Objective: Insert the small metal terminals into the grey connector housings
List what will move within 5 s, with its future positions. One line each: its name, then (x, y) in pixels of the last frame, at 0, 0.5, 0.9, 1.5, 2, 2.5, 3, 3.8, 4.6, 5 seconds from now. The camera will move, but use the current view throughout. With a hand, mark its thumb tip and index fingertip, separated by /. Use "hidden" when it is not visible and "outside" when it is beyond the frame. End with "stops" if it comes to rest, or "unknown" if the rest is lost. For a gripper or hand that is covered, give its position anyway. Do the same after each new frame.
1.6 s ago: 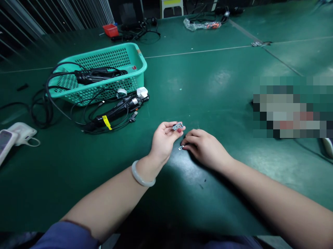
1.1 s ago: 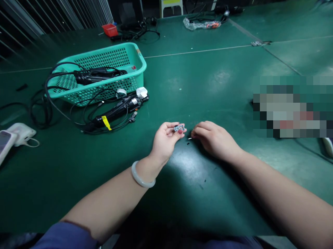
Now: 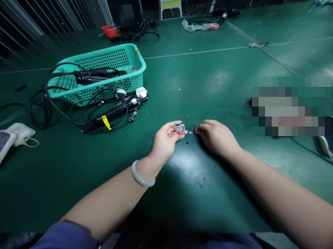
tiny black insert: (187, 142) (187, 142) (187, 142) (187, 142) (187, 132) hidden hidden hidden hidden hidden
left hand: (182, 130)/(181, 122) (187, 136)/(186, 128) (188, 137)/(186, 129) (183, 131)/(182, 124) (187, 134)/(184, 127) (187, 134)/(184, 127) (187, 133)/(185, 127) (186, 134)/(183, 127) (189, 134)/(185, 128) (190, 135)/(186, 129)
right hand: (196, 131)/(195, 133) (197, 129)/(192, 133) (192, 131)/(188, 133) (188, 141)/(187, 144) (191, 130)/(189, 133) (190, 131)/(188, 132) (192, 131)/(189, 131) (193, 138)/(189, 140) (192, 134)/(187, 131) (192, 133)/(185, 131)

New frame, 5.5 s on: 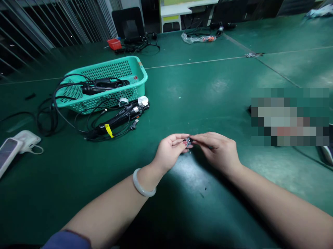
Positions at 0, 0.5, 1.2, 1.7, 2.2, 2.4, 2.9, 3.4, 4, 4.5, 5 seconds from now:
rectangular metal frame terminal: hidden (198, 177) (198, 177) (198, 177) (198, 177) (198, 177) (198, 177) (195, 176) (195, 164) (196, 150) (192, 142)
right hand: (197, 140)/(188, 140) (197, 140)/(189, 138) (197, 141)/(194, 143) (198, 141)/(193, 142) (199, 142)/(193, 144) (197, 142)/(193, 143) (196, 157)/(197, 157) (196, 169)/(197, 176) (198, 161)/(197, 166) (202, 147)/(200, 149) (197, 143)/(196, 146)

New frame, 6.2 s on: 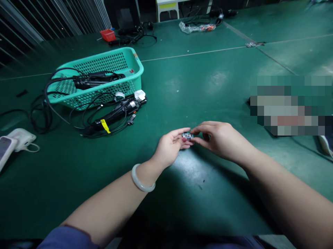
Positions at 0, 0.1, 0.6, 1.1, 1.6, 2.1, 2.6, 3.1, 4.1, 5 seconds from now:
grey connector housing: (188, 136) (187, 135) (181, 135) (174, 143) (114, 147) (127, 149) (140, 138) (171, 129) (180, 133) (183, 135)
left hand: (188, 137)/(189, 129) (189, 138)/(189, 128) (183, 134)/(186, 130) (172, 142)/(176, 136) (118, 147)/(119, 140) (128, 148)/(131, 144) (140, 137)/(145, 135) (170, 127)/(172, 123) (185, 137)/(184, 127) (189, 141)/(185, 128)
right hand: (192, 138)/(191, 135) (191, 138)/(191, 134) (186, 138)/(186, 135) (182, 143)/(181, 140) (193, 134)/(189, 134) (196, 131)/(191, 133) (193, 135)/(189, 136) (188, 146)/(183, 138) (188, 138)/(187, 138) (188, 136)/(188, 136)

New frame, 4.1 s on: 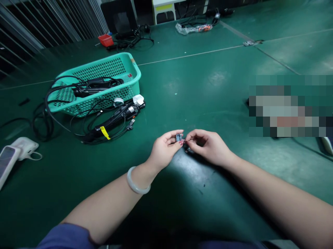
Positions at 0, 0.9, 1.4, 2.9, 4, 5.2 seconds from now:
left hand: (184, 142)/(183, 131) (188, 146)/(184, 132) (186, 145)/(186, 133) (185, 139)/(177, 135) (189, 145)/(177, 140) (187, 143)/(178, 138)
right hand: (187, 143)/(186, 143) (187, 141)/(187, 141) (186, 141)/(188, 135) (190, 139)/(189, 143) (188, 138)/(191, 141) (191, 139)/(191, 139)

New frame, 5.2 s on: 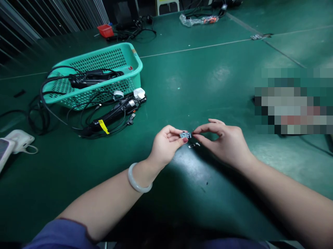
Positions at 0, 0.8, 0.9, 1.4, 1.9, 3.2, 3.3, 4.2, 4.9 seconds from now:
left hand: (190, 139)/(180, 134) (195, 144)/(184, 138) (195, 144)/(184, 138) (195, 144)/(183, 138) (193, 140)/(182, 135) (190, 138)/(181, 133) (190, 139)/(181, 133) (197, 146)/(185, 138) (190, 137)/(181, 133)
right hand: (195, 135)/(195, 135) (196, 137)/(190, 137) (195, 137)/(189, 136) (193, 137)/(187, 138) (193, 139)/(189, 134) (203, 137)/(197, 141) (203, 137)/(198, 140) (197, 138)/(192, 140) (196, 141)/(193, 146)

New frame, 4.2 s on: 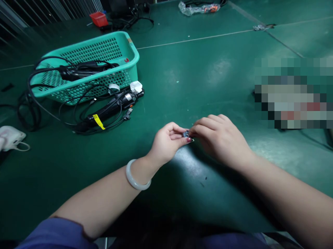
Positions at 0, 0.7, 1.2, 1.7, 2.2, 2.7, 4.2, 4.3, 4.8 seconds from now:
grey connector housing: (186, 134) (184, 129) (184, 129) (184, 129) (187, 133) (185, 133) (104, 149) (107, 148) (116, 141)
rectangular metal frame terminal: (192, 140) (192, 140) (192, 140) (190, 136) (194, 131) hidden hidden hidden hidden
left hand: (196, 141)/(184, 133) (189, 132)/(180, 128) (189, 132)/(180, 128) (189, 134)/(179, 128) (192, 138)/(182, 131) (192, 138)/(182, 131) (110, 148)/(105, 144) (113, 149)/(110, 144) (124, 139)/(122, 135)
right hand: (196, 133)/(191, 135) (194, 137)/(192, 141) (195, 131)/(190, 133) (197, 133)/(195, 137) (202, 127)/(195, 132) (198, 129)/(191, 133) (192, 123)/(190, 126) stops

